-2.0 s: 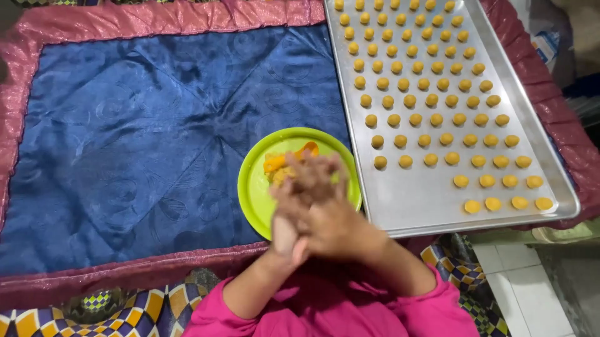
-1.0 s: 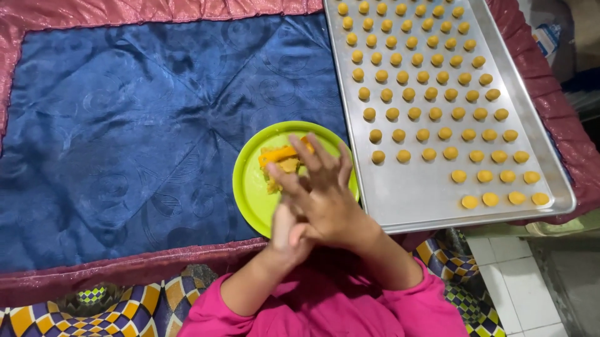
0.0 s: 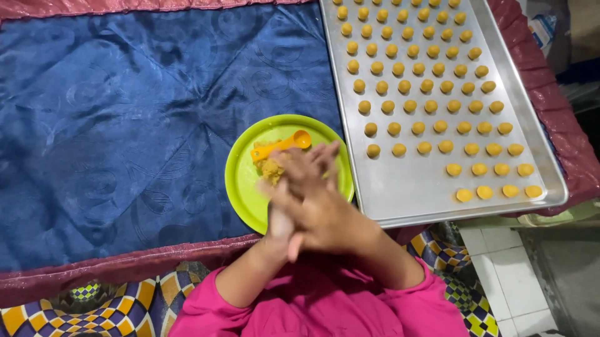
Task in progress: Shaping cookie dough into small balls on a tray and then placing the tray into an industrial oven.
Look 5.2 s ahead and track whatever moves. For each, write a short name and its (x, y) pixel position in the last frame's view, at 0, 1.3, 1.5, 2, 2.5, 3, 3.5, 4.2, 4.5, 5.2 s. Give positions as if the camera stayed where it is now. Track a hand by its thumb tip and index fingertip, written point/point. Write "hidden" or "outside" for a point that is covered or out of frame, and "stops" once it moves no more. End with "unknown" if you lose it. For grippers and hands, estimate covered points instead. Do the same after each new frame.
small yellow dough ball: hidden (339, 197) (340, 198) (335, 202) (337, 207) (339, 210) (338, 209) (394, 193) (418, 186) (425, 163)
left hand: (309, 189)/(332, 155) (334, 196)/(346, 175) (336, 200)/(346, 177) (344, 220)/(342, 178) (341, 225)/(347, 186) (336, 218)/(349, 183) (340, 220)/(350, 187) (346, 208)/(357, 182) (359, 216)/(376, 175) (364, 207)/(375, 189)
right hand: (286, 228)/(264, 170) (318, 209)/(337, 171) (320, 207)/(331, 178) (329, 205)/(326, 186) (327, 208)/(325, 187) (325, 213)/(325, 194) (324, 217)/(324, 191) (333, 214)/(336, 192) (402, 191)/(409, 174) (424, 170)/(426, 155)

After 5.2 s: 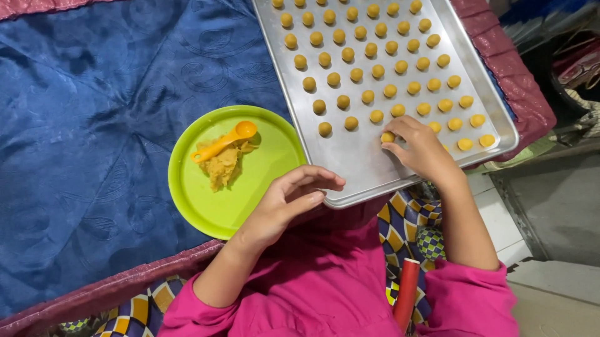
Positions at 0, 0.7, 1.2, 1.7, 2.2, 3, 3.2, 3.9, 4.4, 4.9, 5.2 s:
orange plastic measuring spoon: (225, 141) (225, 141) (238, 132) (196, 96) (208, 104) (211, 108) (212, 108) (216, 107) (221, 106) (219, 105) (209, 100)
small piece of yellow dough: hidden hidden hidden hidden hidden (248, 128) (250, 131) (255, 107) (251, 110) (247, 112) (256, 112)
left hand: (322, 197)/(333, 176) (228, 159)/(229, 141) (230, 138)/(222, 135) (198, 107)/(193, 108) (209, 112)/(203, 114) (211, 114)/(204, 116) (211, 114)/(205, 117) (213, 114)/(210, 116) (217, 115)/(216, 116) (216, 114)/(217, 116) (207, 107)/(210, 110)
right hand: (386, 145)/(386, 130) (355, 136)/(342, 117) (270, 164)/(260, 136) (247, 166)/(233, 142) (242, 139)/(238, 140) (250, 129)/(239, 121) (260, 131)/(242, 127) (256, 117)/(248, 111) (246, 139)/(229, 135) (249, 117)/(243, 115) (255, 114)/(245, 115)

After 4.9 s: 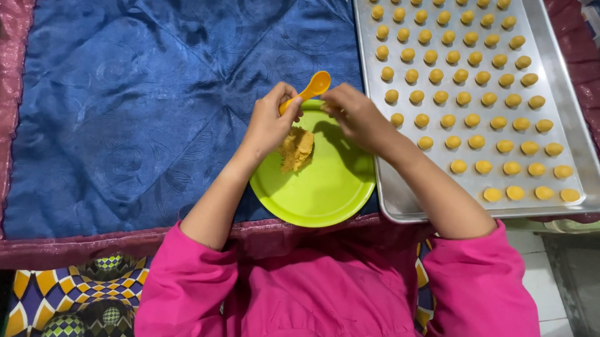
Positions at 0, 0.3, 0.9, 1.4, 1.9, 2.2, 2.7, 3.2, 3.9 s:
orange plastic measuring spoon: (305, 94) (298, 87) (301, 89) (302, 89) (303, 90) (305, 90) (305, 90) (304, 92) (318, 108)
small piece of yellow dough: (327, 106) (338, 107) (343, 103) (344, 102) (346, 102) (343, 104) (357, 99) (352, 102) (348, 100)
left hand: (300, 101)/(299, 104) (294, 93)/(295, 96) (295, 93)/(296, 96) (296, 94)/(297, 96) (297, 95)/(298, 96) (298, 96)/(299, 96) (299, 97)/(300, 98) (298, 97)/(299, 98) (314, 111)/(315, 111)
right hand: (327, 111)/(323, 108) (336, 108)/(328, 108) (341, 106)/(330, 103) (335, 119)/(329, 85) (340, 113)/(329, 85) (337, 107)/(331, 85) (343, 102)/(344, 100) (343, 111)/(338, 83) (344, 105)/(344, 83)

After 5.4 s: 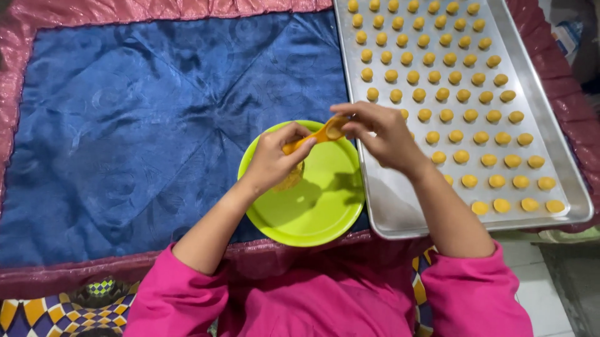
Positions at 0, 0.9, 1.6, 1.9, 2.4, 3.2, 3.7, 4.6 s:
small piece of yellow dough: (335, 129) (333, 123) (338, 123) (338, 124) (339, 125) (360, 105) (348, 111) (356, 111)
right hand: (341, 127)/(331, 113) (327, 136)/(327, 103) (328, 137)/(327, 113) (328, 132)/(326, 112) (333, 126)/(330, 113) (359, 106)/(351, 95) (337, 131)/(335, 94) (347, 119)/(342, 94)

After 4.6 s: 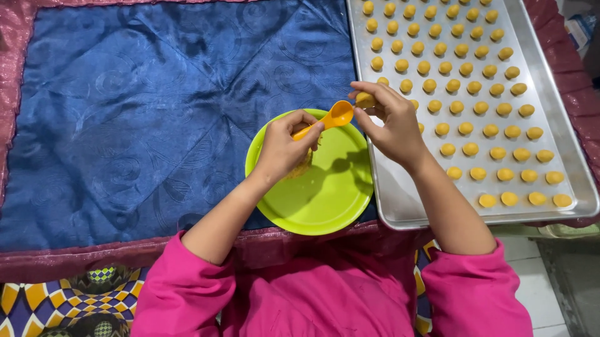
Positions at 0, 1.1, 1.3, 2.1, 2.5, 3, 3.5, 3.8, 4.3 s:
orange plastic measuring spoon: (324, 123) (329, 125) (330, 127) (330, 125) (301, 147) (291, 152) stops
small piece of yellow dough: (366, 100) (378, 92) (386, 95) (367, 98) (354, 109) hidden hidden hidden hidden
left hand: (320, 127)/(320, 130) (326, 130)/(326, 133) (327, 133)/(325, 134) (322, 131)/(317, 131) (316, 147)/(301, 115) (320, 158)/(320, 130) (287, 163)/(326, 134) (300, 166)/(339, 150) (325, 193)/(358, 162)
right hand: (356, 108)/(352, 82) (377, 97)/(367, 81) (372, 96)/(369, 88) (363, 99)/(354, 82) (345, 113)/(342, 96) (318, 181)/(346, 131) (296, 271)/(283, 195) (300, 254)/(287, 191) (311, 266)/(289, 198)

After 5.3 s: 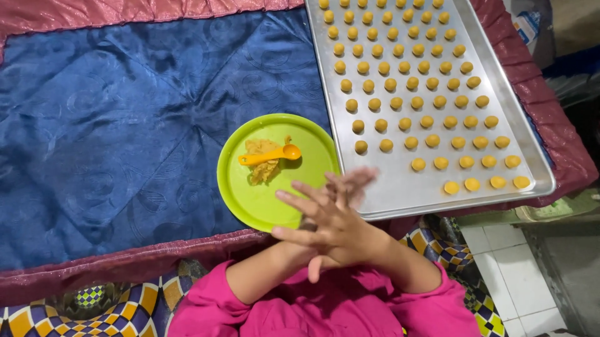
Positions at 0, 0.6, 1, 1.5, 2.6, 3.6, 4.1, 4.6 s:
small piece of yellow dough: hidden hidden hidden hidden (325, 186) (365, 193) (364, 198) (360, 201)
left hand: (321, 183)/(348, 162) (327, 155)/(351, 148) (325, 169)/(356, 155) (339, 171)/(360, 151) (326, 159)/(350, 145) (363, 195)/(372, 176) (370, 217)/(373, 177) (363, 206)/(375, 179)
right hand: (312, 275)/(277, 216) (306, 263)/(282, 202) (314, 270)/(284, 206) (313, 250)/(294, 183) (322, 200)/(316, 172) (355, 188)/(369, 176) (358, 202)/(366, 188) (356, 200)/(358, 194)

